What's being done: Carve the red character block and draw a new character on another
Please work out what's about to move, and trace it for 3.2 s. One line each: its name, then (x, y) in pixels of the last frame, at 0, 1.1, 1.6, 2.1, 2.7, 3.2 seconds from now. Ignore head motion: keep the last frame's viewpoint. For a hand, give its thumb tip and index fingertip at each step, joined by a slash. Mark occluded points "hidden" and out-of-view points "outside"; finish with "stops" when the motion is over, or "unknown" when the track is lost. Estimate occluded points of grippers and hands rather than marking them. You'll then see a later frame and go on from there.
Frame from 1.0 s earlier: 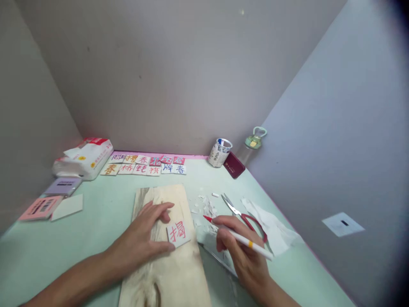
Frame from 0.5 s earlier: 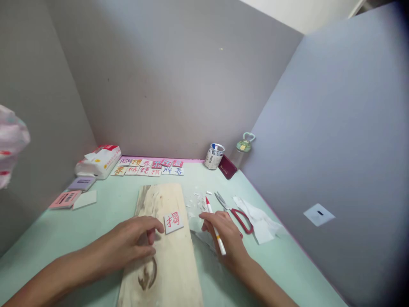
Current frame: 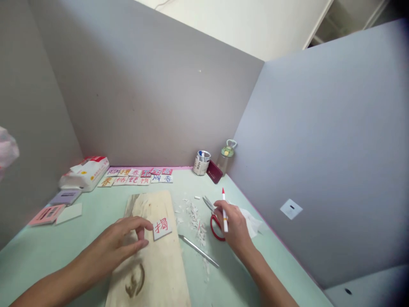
white marker with red tip: (224, 211) (187, 214) (192, 214) (189, 219) (191, 208) (179, 205)
small white marker cap: (197, 197) (170, 223) (159, 222) (162, 228) (167, 219) (158, 216)
left hand: (145, 238)/(151, 231) (168, 221)/(171, 220) (159, 216)/(159, 221) (162, 222)/(163, 228) (167, 212)/(165, 220) (160, 208)/(157, 216)
right hand: (218, 211)/(214, 209) (167, 221)/(171, 219) (187, 204)/(173, 218) (181, 204)/(171, 225) (184, 209)/(177, 203) (220, 170)/(223, 168)

